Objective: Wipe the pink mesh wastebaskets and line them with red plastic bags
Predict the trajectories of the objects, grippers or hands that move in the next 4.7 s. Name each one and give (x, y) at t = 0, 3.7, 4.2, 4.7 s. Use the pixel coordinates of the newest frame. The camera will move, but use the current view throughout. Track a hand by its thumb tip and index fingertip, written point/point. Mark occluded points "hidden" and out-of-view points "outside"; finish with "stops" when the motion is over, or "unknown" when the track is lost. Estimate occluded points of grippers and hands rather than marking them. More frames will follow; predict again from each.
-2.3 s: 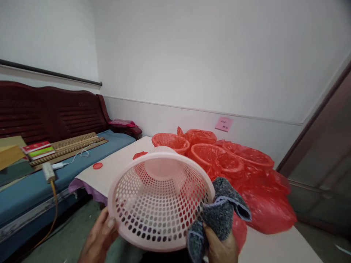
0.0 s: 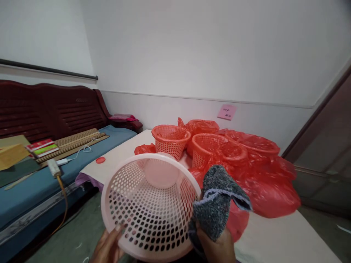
pale pink mesh wastebasket: (152, 205) hidden hidden (170, 217)
dark gray speckled cloth: (217, 205) (167, 223) (167, 222) (171, 206)
right hand: (195, 219)/(194, 214) (174, 205)/(175, 199) (167, 197)/(165, 198) (179, 187)/(178, 176)

